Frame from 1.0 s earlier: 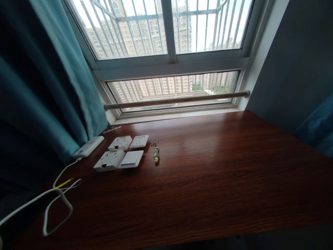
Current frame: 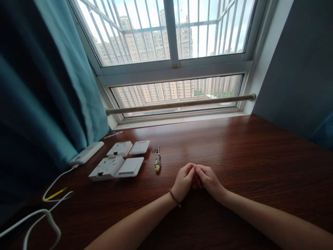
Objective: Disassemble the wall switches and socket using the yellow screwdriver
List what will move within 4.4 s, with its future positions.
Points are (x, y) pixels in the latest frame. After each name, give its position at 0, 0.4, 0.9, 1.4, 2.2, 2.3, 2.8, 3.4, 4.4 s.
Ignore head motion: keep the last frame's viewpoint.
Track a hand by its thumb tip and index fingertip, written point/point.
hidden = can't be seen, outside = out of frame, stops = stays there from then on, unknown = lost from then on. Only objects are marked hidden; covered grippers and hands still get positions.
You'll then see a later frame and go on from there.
yellow and black screwdriver: (158, 160) (158, 160) (158, 160) (158, 160) (158, 160) (158, 160) (159, 154) (182, 157) (205, 164)
left hand: (198, 166)/(199, 173) (197, 168)/(199, 174) (197, 168)/(199, 174) (197, 169)/(199, 175) (195, 174)/(195, 178) (196, 176)/(193, 177) (166, 158)/(159, 159) (181, 160)/(179, 167) (202, 182)/(205, 181)
right hand: (194, 166)/(194, 179) (194, 167)/(195, 180) (194, 167)/(194, 180) (194, 167)/(194, 180) (194, 170)/(197, 183) (194, 169)/(197, 183) (193, 169)/(194, 181) (195, 167)/(194, 171) (202, 154)/(201, 163)

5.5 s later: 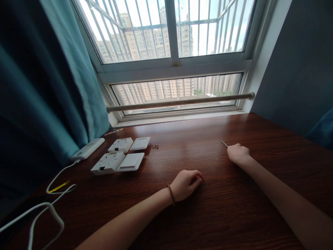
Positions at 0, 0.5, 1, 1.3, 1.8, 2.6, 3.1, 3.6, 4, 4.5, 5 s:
white wall switch with dark back: (131, 162) (131, 162) (131, 162) (131, 162) (134, 160) (144, 158) (191, 160) (187, 162) (189, 162) (191, 169) (191, 160)
left hand: (201, 180)/(204, 181) (202, 180)/(204, 181) (202, 180)/(204, 181) (195, 171)/(196, 173) (144, 155)/(137, 147) (152, 160)/(145, 150) (194, 168)/(190, 151) (190, 167)/(192, 158) (189, 163)/(191, 160) (195, 170)/(192, 169) (194, 169)/(184, 161)
right hand: (230, 152)/(231, 152) (232, 151)/(231, 151) (204, 159)/(200, 149) (200, 163)/(194, 159) (200, 164)/(194, 158) (198, 164)/(193, 159) (198, 159)/(195, 160) (194, 163)/(189, 167) (194, 167)/(192, 161) (195, 173)/(189, 169) (195, 170)/(189, 162)

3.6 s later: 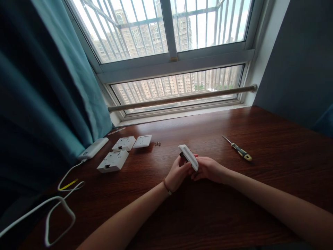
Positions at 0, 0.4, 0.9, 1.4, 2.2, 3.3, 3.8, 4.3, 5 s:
white wall switch with dark back: (188, 158) (189, 157) (193, 164) (192, 155) (193, 164) (190, 163) (191, 161) (193, 164) (192, 165)
left hand: (191, 162)/(193, 153) (190, 158)/(192, 155) (196, 165)/(194, 164) (195, 164)/(186, 156) (198, 171)/(188, 165) (194, 163)/(187, 160) (196, 166)/(187, 154) (198, 170)/(189, 158) (197, 168)/(188, 158)
right hand: (195, 158)/(190, 162) (195, 162)/(193, 156) (196, 168)/(190, 164) (196, 165)/(191, 158) (198, 172)/(193, 163) (196, 164)/(193, 170) (196, 169)/(190, 166) (197, 171)/(192, 171) (196, 172)/(193, 171)

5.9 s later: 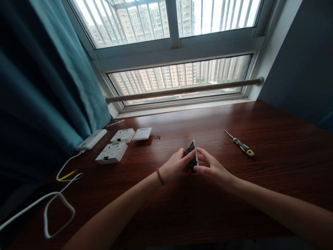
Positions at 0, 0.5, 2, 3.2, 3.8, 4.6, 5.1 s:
white wall switch with dark back: (193, 157) (192, 160) (190, 156) (193, 150) (188, 152) (189, 155) (188, 150)
left hand: (195, 152)/(193, 157) (196, 162)/(196, 160) (195, 157)/(184, 153) (196, 155)/(186, 147) (192, 157)/(187, 153) (192, 157)/(183, 155) (190, 149)/(186, 153)
right hand: (194, 168)/(192, 149) (197, 171)/(189, 151) (195, 166)/(188, 166) (197, 164)/(193, 163) (196, 164)/(189, 160) (194, 173)/(188, 164) (195, 170)/(190, 161)

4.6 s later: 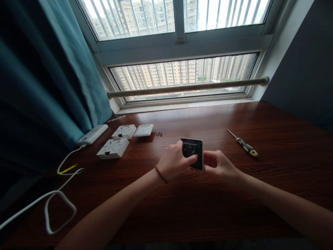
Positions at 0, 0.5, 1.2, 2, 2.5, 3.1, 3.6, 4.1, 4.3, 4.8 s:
white wall switch with dark back: (193, 153) (192, 148) (194, 150) (196, 152) (198, 154) (196, 150) (195, 151) (193, 151) (193, 153) (192, 146)
left hand: (196, 155)/(187, 153) (195, 147)/(189, 150) (195, 147)/(194, 154) (194, 148)/(200, 160) (196, 151)/(202, 159) (198, 149)/(198, 153) (198, 152)/(193, 153) (197, 154)/(192, 149) (197, 157)/(193, 149) (196, 151)/(192, 146)
right hand: (199, 171)/(192, 162) (199, 169)/(194, 159) (202, 166)/(198, 164) (204, 166)/(200, 161) (206, 165)/(204, 162) (208, 159)/(199, 152) (211, 159)/(202, 158) (200, 161)/(191, 151) (201, 164)/(191, 155) (203, 163)/(194, 146)

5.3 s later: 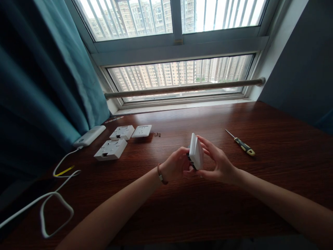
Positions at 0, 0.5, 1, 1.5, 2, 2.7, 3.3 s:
white wall switch with dark back: (195, 152) (202, 151) (198, 160) (198, 166) (197, 162) (196, 167) (195, 169)
left hand: (190, 149)/(199, 163) (203, 165)/(195, 141) (201, 165)/(196, 152) (201, 167)/(197, 157) (201, 165)/(194, 158) (197, 167)/(194, 162) (198, 172)/(195, 166)
right hand: (198, 175)/(199, 137) (203, 155)/(199, 139) (201, 152)/(192, 156) (204, 156)/(199, 163) unknown

